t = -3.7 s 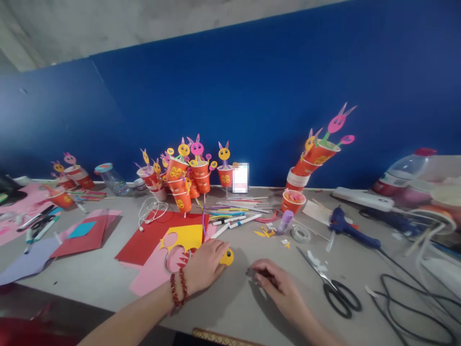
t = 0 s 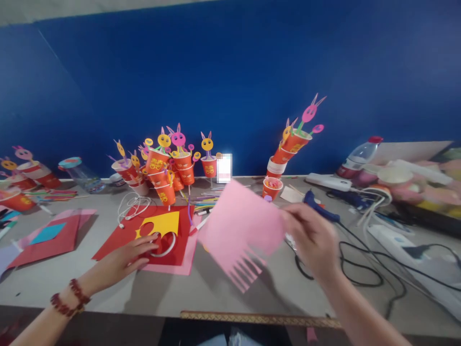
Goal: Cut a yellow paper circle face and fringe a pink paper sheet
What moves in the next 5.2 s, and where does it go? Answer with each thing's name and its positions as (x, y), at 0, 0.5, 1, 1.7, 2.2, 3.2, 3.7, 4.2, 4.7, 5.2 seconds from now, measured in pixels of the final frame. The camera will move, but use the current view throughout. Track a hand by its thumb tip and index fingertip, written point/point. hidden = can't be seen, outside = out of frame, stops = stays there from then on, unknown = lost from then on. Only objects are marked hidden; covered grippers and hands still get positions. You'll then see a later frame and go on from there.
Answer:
pink fringed paper sheet: (241, 231) (258, 266) (252, 261) (250, 249) stops
clear pen with black grip: hidden hidden hidden hidden hidden hidden (199, 200) (253, 248) (266, 263) (275, 276)
thin black pencil: hidden hidden hidden hidden hidden (265, 288) (266, 282) (228, 253) (214, 243) (201, 233)
left hand: (147, 257)/(159, 245) (195, 274)/(206, 263) (229, 324)/(241, 286) (234, 308)/(247, 275) (236, 315)/(247, 273) (201, 207)/(201, 208) (193, 204)/(196, 204) (228, 255)/(232, 253) (235, 270)/(232, 292) (240, 273)/(231, 306)
right hand: (285, 218)/(280, 224) (229, 298)/(235, 296) (275, 287)/(266, 269) (299, 266)/(286, 255) (262, 275)/(249, 259) (257, 281)/(245, 267) (256, 278)/(245, 260) (234, 246)/(234, 252) (243, 264)/(246, 273) (247, 276)/(247, 287)

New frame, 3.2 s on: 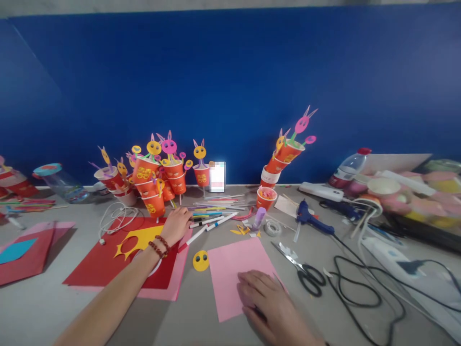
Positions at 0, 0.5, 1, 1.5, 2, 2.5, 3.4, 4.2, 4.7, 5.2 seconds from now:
clear pen with black grip: hidden (190, 212) (246, 270) (260, 289) (270, 308) (321, 288) (291, 289) (275, 286) (288, 325) (284, 335)
thin black pencil: (259, 313) (260, 306) (220, 274) (205, 262) (191, 251) (179, 241) (187, 228) stops
left hand: (192, 219)/(193, 220) (184, 216)/(186, 217) (220, 278)/(224, 275) (226, 300)/(222, 325) (231, 306)/outside (181, 249)/(179, 251) (230, 330)/(238, 297) (218, 301)/(231, 294) (215, 288)/(225, 291) (217, 294)/(220, 288)
right hand: (251, 307)/(238, 289) (249, 303)/(238, 281) (226, 268)/(226, 274) (236, 291)/(239, 302) (239, 308)/(240, 320) (288, 278)/(272, 275) (267, 282)/(263, 285) (254, 272)/(248, 267) (262, 308)/(248, 288) (251, 314)/(236, 298)

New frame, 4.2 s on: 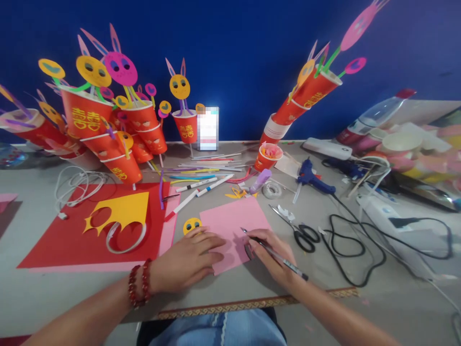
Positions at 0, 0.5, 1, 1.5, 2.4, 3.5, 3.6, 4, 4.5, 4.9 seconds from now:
clear pen with black grip: (275, 255) (289, 295) (288, 310) (249, 268) stops
left hand: (212, 270)/(226, 262) (208, 258)/(219, 260) (211, 262)/(213, 256) (210, 253)/(214, 256) (210, 252)/(214, 255) unknown
right hand: (251, 241)/(245, 236) (260, 276)/(245, 260) (249, 286)/(233, 272) (225, 261)/(225, 265) (224, 261)/(226, 270) (224, 262)/(226, 270) (224, 262)/(226, 270) (223, 263)/(226, 272) (226, 264)/(227, 272) (227, 268)/(228, 275)

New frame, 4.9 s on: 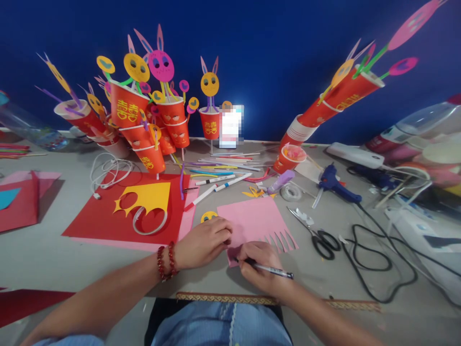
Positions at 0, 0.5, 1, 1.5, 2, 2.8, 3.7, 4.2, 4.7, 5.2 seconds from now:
right hand: (244, 261)/(245, 268) (246, 264)/(247, 272) (248, 263)/(250, 273) (244, 254)/(243, 261) stops

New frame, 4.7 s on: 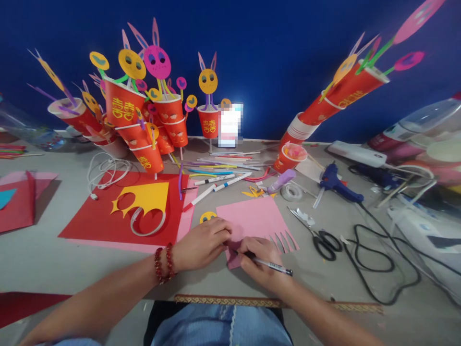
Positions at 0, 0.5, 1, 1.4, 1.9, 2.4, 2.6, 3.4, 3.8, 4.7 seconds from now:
right hand: (241, 252)/(242, 261) (242, 253)/(243, 260) (241, 253)/(243, 261) (242, 253)/(245, 262) (244, 255)/(245, 262) (246, 256)/(247, 263) (246, 256)/(247, 263) (247, 259)/(248, 265) (247, 261)/(249, 266) (248, 266)/(251, 273)

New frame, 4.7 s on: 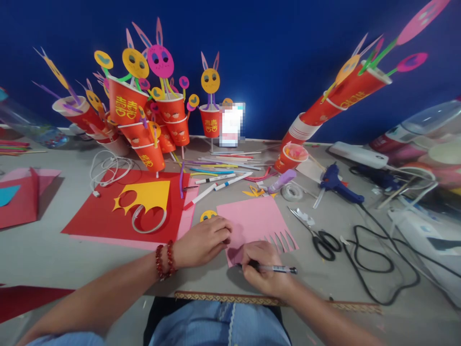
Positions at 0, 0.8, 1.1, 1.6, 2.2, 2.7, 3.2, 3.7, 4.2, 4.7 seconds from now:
clear pen with black grip: (267, 267) (270, 261) (271, 262) (269, 261) (269, 264) (271, 265) (272, 265) (276, 264) (271, 261) (270, 261)
right hand: (248, 265)/(250, 272) (250, 254)/(250, 261) (249, 253)/(250, 260) (248, 252)/(249, 259) (250, 256)/(250, 262) (250, 259)/(252, 266) (253, 262)/(254, 269) (255, 260)/(257, 270) (251, 252)/(250, 259) (250, 252)/(249, 259)

